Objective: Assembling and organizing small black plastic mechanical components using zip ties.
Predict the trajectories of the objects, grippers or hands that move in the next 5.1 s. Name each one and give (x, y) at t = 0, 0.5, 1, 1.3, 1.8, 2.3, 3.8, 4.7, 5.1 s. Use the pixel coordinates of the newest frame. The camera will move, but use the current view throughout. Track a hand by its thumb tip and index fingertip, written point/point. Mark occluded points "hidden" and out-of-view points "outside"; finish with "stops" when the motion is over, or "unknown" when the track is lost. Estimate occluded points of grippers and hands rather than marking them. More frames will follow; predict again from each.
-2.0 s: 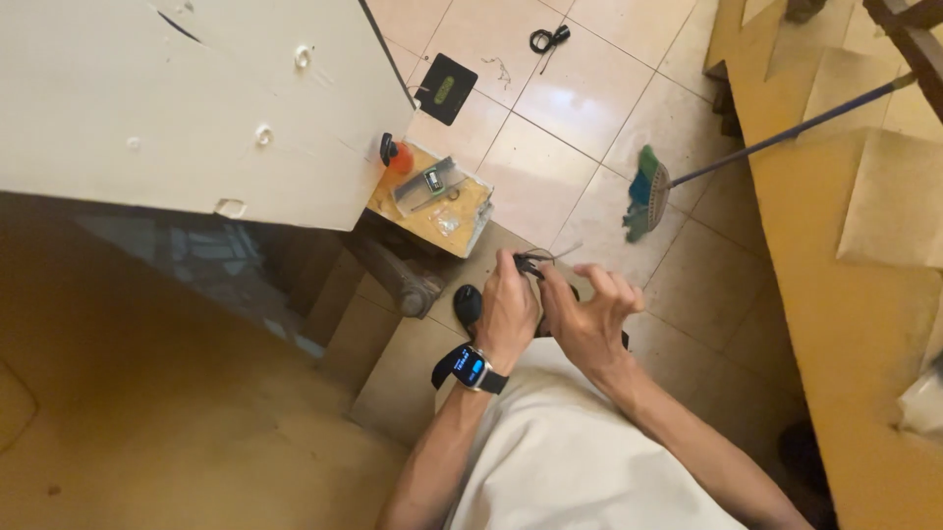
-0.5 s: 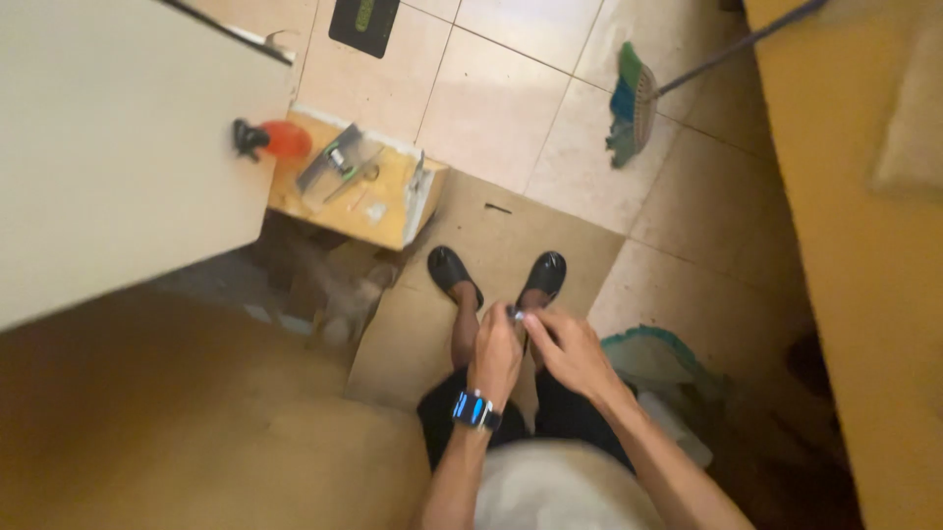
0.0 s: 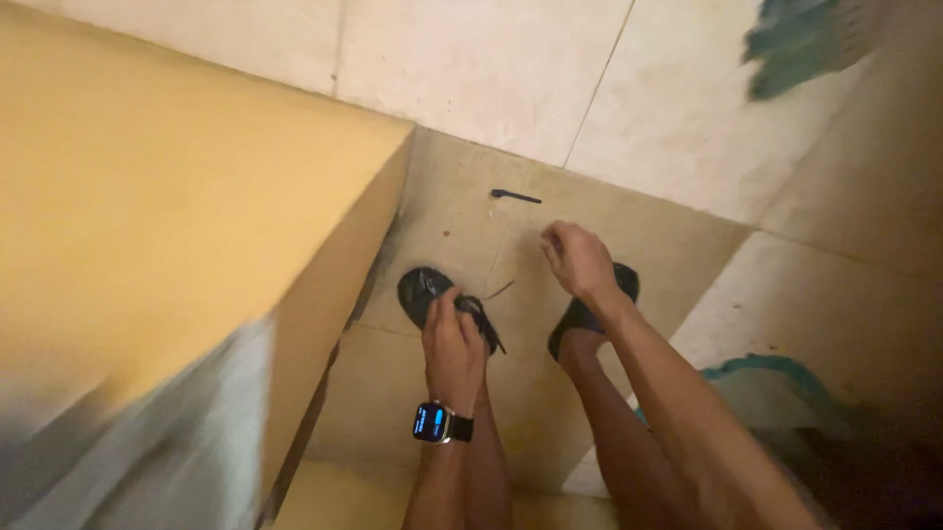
bundle of black zip ties: (474, 311) (474, 296) (485, 518) hidden hidden hidden hidden hidden hidden
black zip tie: (514, 196) (508, 206) (647, 401) outside hidden hidden hidden hidden hidden
left hand: (461, 313)/(458, 289) (463, 301)/(464, 279) (458, 529)/(472, 477) unknown
right hand: (546, 242)/(550, 238) (517, 209)/(521, 199) (645, 395)/(660, 346) outside unknown

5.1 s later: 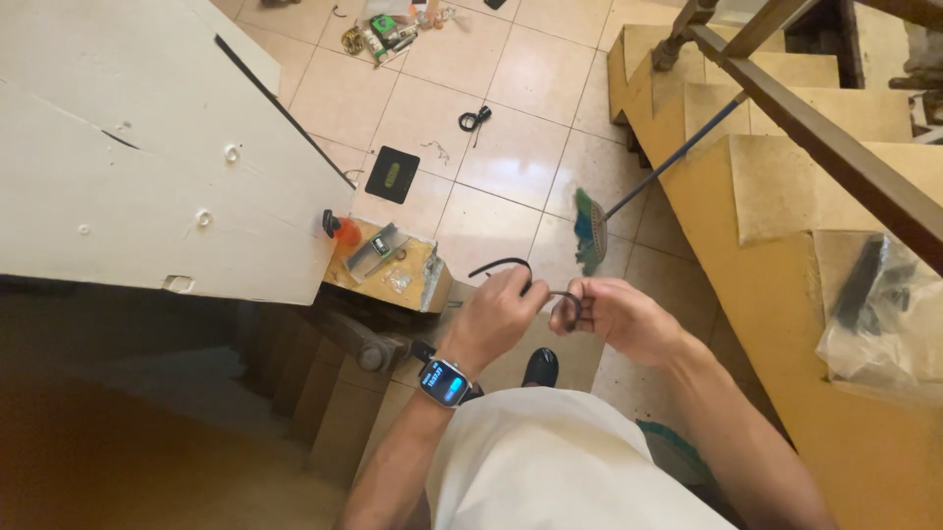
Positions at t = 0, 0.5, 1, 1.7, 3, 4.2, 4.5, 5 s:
bundle of black zip ties: (533, 289) (526, 306) (528, 294) (534, 296) (546, 303) (481, 334) (457, 350) (417, 320)
black zip tie: (569, 302) (574, 293) (555, 328) (550, 327) hidden hidden hidden hidden
left hand: (541, 301)/(535, 297) (515, 285)/(530, 287) (525, 301)/(528, 272) (522, 298)/(527, 268) (540, 310)/(536, 281) (486, 341)/(476, 318) (456, 355)/(445, 336) (419, 326)/(410, 319)
right hand: (583, 290)/(573, 314) (592, 312)/(583, 324) (574, 354)/(571, 346) (560, 352)/(563, 345) (550, 339)/(547, 326) (491, 354)/(484, 342) (438, 338)/(424, 321) (425, 304)/(422, 301)

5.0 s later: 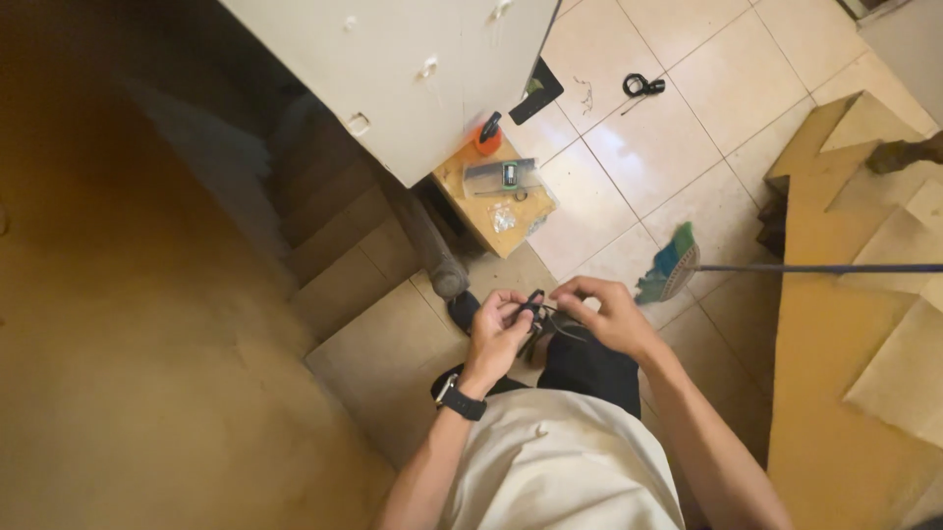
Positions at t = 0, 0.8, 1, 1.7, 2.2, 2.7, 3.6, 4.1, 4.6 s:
bundle of black zip ties: (536, 309) (494, 316) (496, 317) (494, 308) (517, 303) (509, 286) (537, 318) (548, 299) (555, 292)
black zip tie: (517, 194) (517, 194) (513, 202) (526, 268) (536, 290) (541, 303) (548, 339) (599, 335) (598, 346)
left hand: (529, 312)/(524, 300) (486, 317)/(483, 308) (488, 318)/(485, 307) (491, 304)/(496, 294) (527, 301)/(527, 286) (520, 315)/(526, 290) (531, 310)/(543, 308) (543, 305)/(541, 274) (562, 312)/(546, 256)
right hand: (561, 303)/(556, 297) (511, 209)/(510, 200) (506, 216)/(508, 210) (534, 298)/(537, 282) (564, 308)/(562, 287) (549, 308)/(543, 308) (561, 333)/(558, 326) (678, 336)/(693, 330) (674, 370)/(683, 361)

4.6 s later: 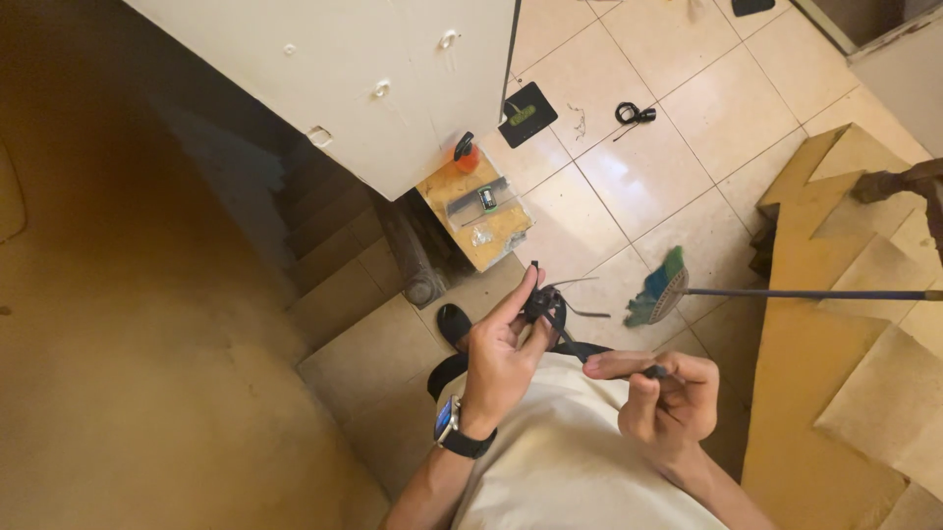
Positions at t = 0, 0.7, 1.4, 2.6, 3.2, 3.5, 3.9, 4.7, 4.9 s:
bundle of black zip ties: (542, 302) (553, 292) (558, 286) (552, 288) (643, 307) (716, 341) (729, 441) outside outside
left hand: (548, 320)/(534, 269) (537, 298)/(535, 263) (549, 294)/(540, 262) (529, 298)/(524, 274) (604, 312)/(603, 285) (678, 329)/(679, 305) (686, 407)/(693, 393) outside outside
right hand: (648, 373)/(657, 365) (606, 373)/(629, 375) (567, 343)/(572, 324) (555, 322)/(566, 321) (651, 361)/(669, 339) (705, 400)/(731, 393) (723, 492)/(741, 487) outside outside

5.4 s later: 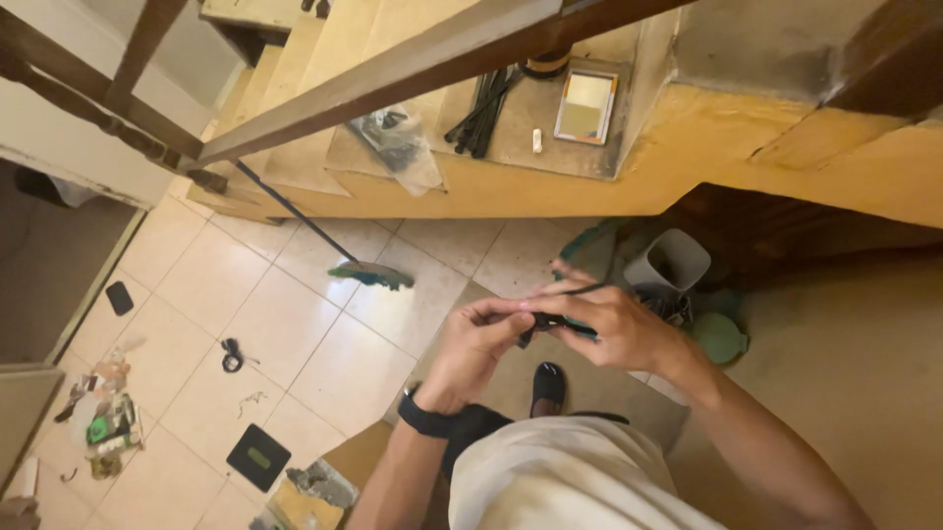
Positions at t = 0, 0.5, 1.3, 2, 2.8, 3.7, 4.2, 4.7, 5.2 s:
bundle of black zip ties: (542, 321) (508, 290) (512, 294) (488, 302) (478, 311) (469, 332) (470, 333) (476, 339) (470, 325)
left hand: (523, 318)/(527, 307) (487, 280)/(496, 282) (485, 301)/(485, 278) (477, 316)/(469, 298) (469, 329)/(457, 319) (456, 337)/(447, 321) (457, 346)/(440, 338) (459, 348)/(443, 340) (466, 335)/(453, 320)
right hand: (555, 335)/(527, 306) (517, 308)/(505, 273) (522, 297)/(511, 278) (506, 320)/(495, 286) (491, 314)/(505, 316) (497, 317)/(474, 300) (484, 330)/(490, 320) (501, 344)/(501, 330) (498, 331)/(496, 302)

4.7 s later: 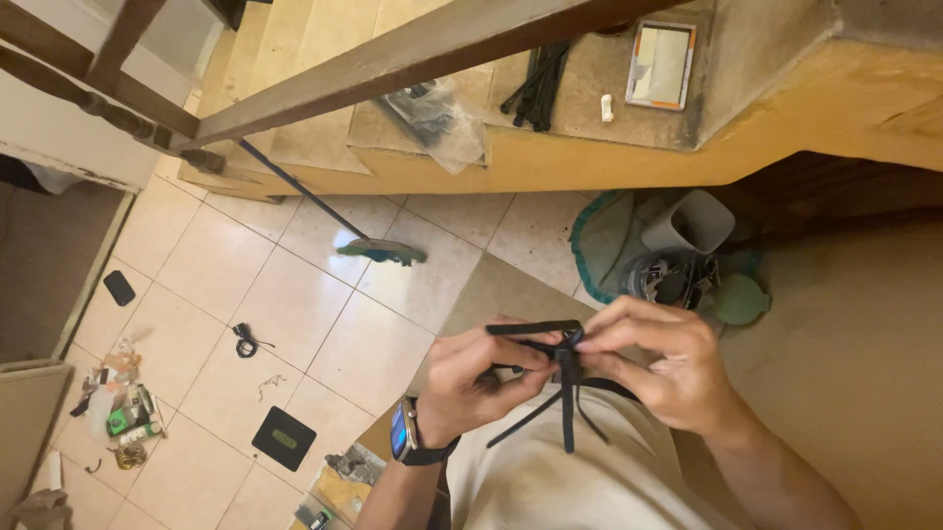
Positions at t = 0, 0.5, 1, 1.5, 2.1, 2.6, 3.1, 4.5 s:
bundle of black zip ties: (566, 355) (564, 343) (558, 349) (547, 313) (552, 325) (547, 329) (562, 400) (554, 365)
left hand: (551, 367)/(535, 361) (552, 349)/(540, 335) (549, 351)/(538, 338) (534, 338)/(534, 327) (545, 331)/(545, 317) (568, 350)/(563, 311) (567, 420)/(564, 391) (564, 384)/(554, 373)
right hand: (588, 355)/(591, 342) (600, 349)/(605, 320) (592, 374)/(568, 350) (559, 322)/(564, 305) (561, 327)/(568, 318) (568, 331)/(570, 330) (595, 409)/(618, 405) (582, 359)/(582, 344)

